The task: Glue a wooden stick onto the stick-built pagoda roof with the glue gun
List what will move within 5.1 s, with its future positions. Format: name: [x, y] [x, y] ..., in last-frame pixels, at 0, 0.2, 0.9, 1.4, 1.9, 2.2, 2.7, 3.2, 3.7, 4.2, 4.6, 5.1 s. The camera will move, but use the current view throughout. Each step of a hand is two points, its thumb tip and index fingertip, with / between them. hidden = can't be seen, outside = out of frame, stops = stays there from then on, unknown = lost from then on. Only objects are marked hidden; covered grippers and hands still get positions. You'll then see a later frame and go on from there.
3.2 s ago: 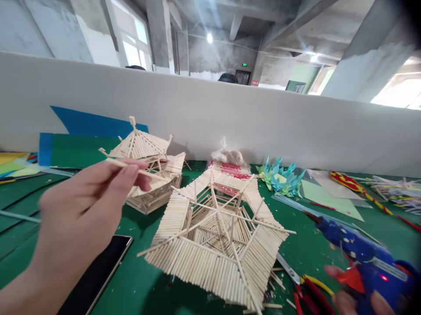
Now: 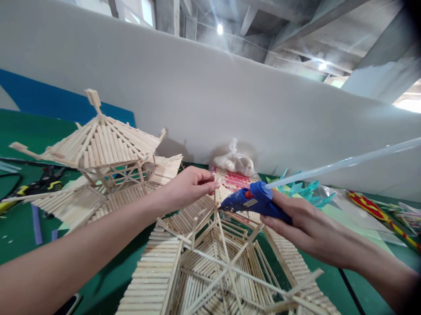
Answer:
blue hot glue gun: [253, 200] [253, 201] [257, 202] [253, 202] [255, 202] [262, 199] [286, 198] [298, 197] [300, 195] [300, 192] [335, 197] [332, 200]
short wooden stick: [215, 192] [215, 192] [218, 193] [215, 193] [217, 193] [219, 193] [210, 177] [212, 175] [212, 175] [215, 179] [222, 194] [221, 198]
left hand: [220, 186]/[214, 197] [221, 185]/[215, 196] [223, 190]/[213, 200] [220, 188]/[213, 199] [224, 190]/[211, 200] [227, 192]/[218, 203] [210, 171]/[213, 175] [209, 168]/[213, 171] [209, 169]/[214, 171] [215, 175]/[219, 180] [225, 194]/[219, 206] [225, 197]/[215, 209]
right hand: [264, 219]/[263, 214] [265, 219]/[262, 212] [269, 221]/[261, 207] [267, 221]/[258, 210] [268, 220]/[260, 208] [275, 218]/[266, 211] [291, 221]/[287, 221] [298, 221]/[292, 218] [298, 219]/[293, 213] [300, 217]/[295, 213] [325, 225]/[312, 217] [325, 228]/[312, 219]

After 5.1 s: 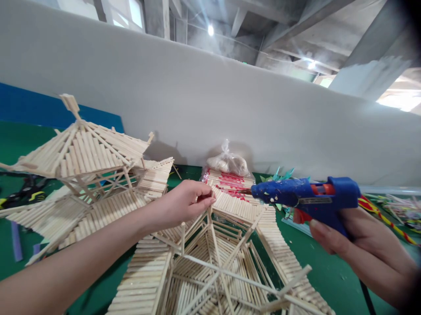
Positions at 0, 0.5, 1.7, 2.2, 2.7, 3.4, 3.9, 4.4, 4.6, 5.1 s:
right hand: [311, 226]/[299, 218] [311, 228]/[301, 221] [313, 228]/[302, 223] [314, 230]/[309, 233] [315, 231]/[306, 228] [319, 234]/[308, 231] [319, 232]/[313, 235] [318, 232]/[311, 234] [318, 235]/[312, 237] [317, 232]/[314, 236]

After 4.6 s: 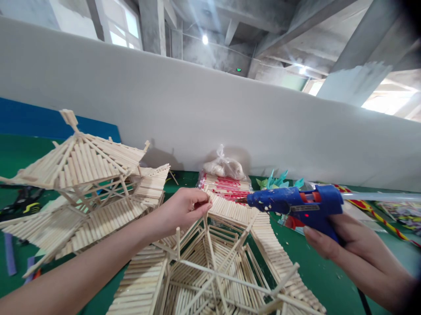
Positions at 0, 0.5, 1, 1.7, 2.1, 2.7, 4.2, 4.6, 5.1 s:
left hand: [210, 204]/[198, 215] [210, 205]/[197, 216] [211, 204]/[198, 216] [211, 204]/[198, 215] [211, 204]/[197, 216] [211, 204]/[197, 215] [211, 204]/[198, 217] [212, 209]/[209, 216] [212, 209]/[207, 216]
right hand: [305, 234]/[300, 237] [304, 231]/[302, 236] [304, 232]/[292, 223] [304, 230]/[296, 229] [306, 232]/[302, 235] [305, 230]/[300, 232] [307, 234]/[301, 236] stops

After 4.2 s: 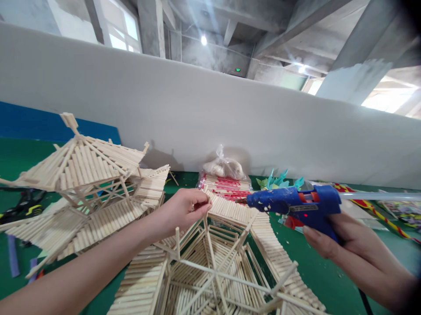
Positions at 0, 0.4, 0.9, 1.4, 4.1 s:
short wooden stick: [206, 212] [206, 210] [206, 211] [206, 210] [215, 222]
left hand: [210, 205]/[197, 217] [211, 209]/[208, 216] [211, 209]/[207, 216] [210, 207]/[202, 216] outside

